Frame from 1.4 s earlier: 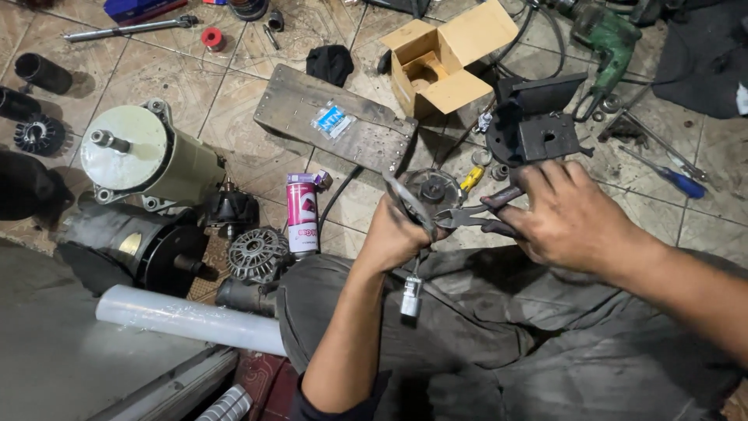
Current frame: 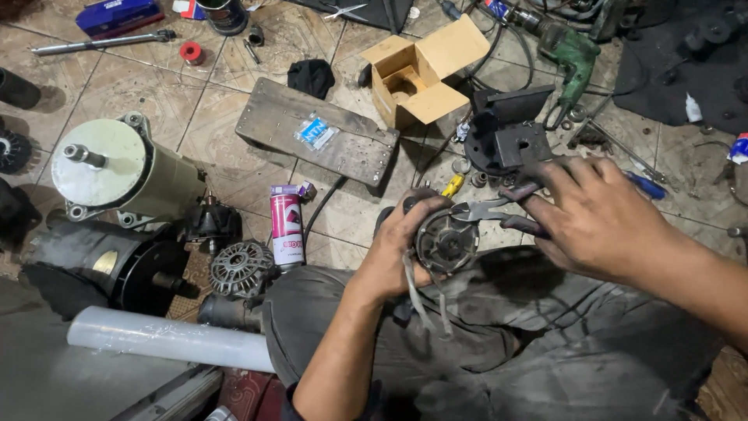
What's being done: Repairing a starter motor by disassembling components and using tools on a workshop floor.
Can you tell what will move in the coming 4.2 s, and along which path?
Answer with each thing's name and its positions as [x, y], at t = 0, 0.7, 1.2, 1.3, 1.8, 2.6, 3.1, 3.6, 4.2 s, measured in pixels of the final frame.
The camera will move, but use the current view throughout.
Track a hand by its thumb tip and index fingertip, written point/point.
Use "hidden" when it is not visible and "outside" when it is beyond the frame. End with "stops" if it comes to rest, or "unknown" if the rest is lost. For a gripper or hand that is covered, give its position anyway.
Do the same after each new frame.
small round metal motor with grey cable: [446, 242] [453, 248] [462, 261] [462, 261] [483, 288] [473, 251] [480, 307] [486, 341] [507, 375]
cutting pliers with dark handles: [493, 210] [497, 219] [516, 232] [522, 228] [506, 254] [528, 228] [490, 271] [506, 297] [527, 334]
left hand: [459, 269]/[449, 206] [458, 274]/[458, 212] [464, 281]/[472, 227] [462, 284]/[472, 228] [468, 321]/[488, 247] [475, 289]/[464, 212] [461, 339]/[486, 278] [458, 368]/[494, 332] [468, 389]/[507, 354]
right hand: [535, 244]/[535, 193] [540, 249]/[535, 210] [571, 266]/[537, 226] [577, 257]/[544, 207] [589, 257]/[552, 230] [596, 261]/[556, 211] [575, 274]/[517, 242] [586, 296]/[516, 275] [606, 336]/[579, 313]

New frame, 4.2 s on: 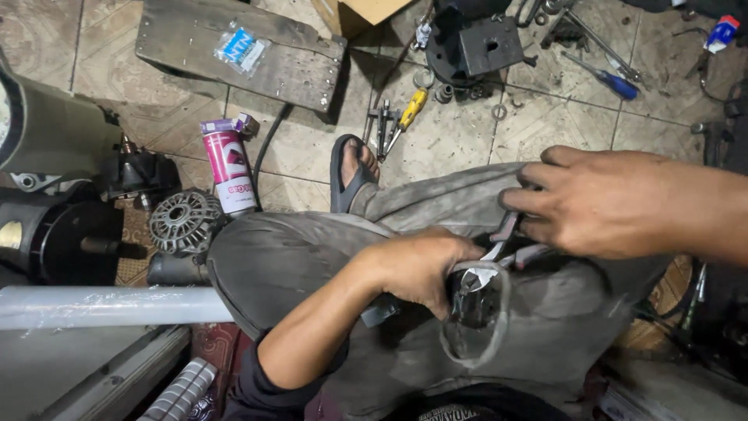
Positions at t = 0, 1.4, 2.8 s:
small round metal motor with grey cable: [475, 299] [423, 148] [424, 161]
cutting pliers with dark handles: [496, 254] [516, 121] hidden
left hand: [436, 317]/[474, 278] [440, 186]/[411, 112] [439, 192]/[424, 123]
right hand: [574, 248]/[548, 227] [529, 139]/[544, 136] [473, 164]/[454, 124]

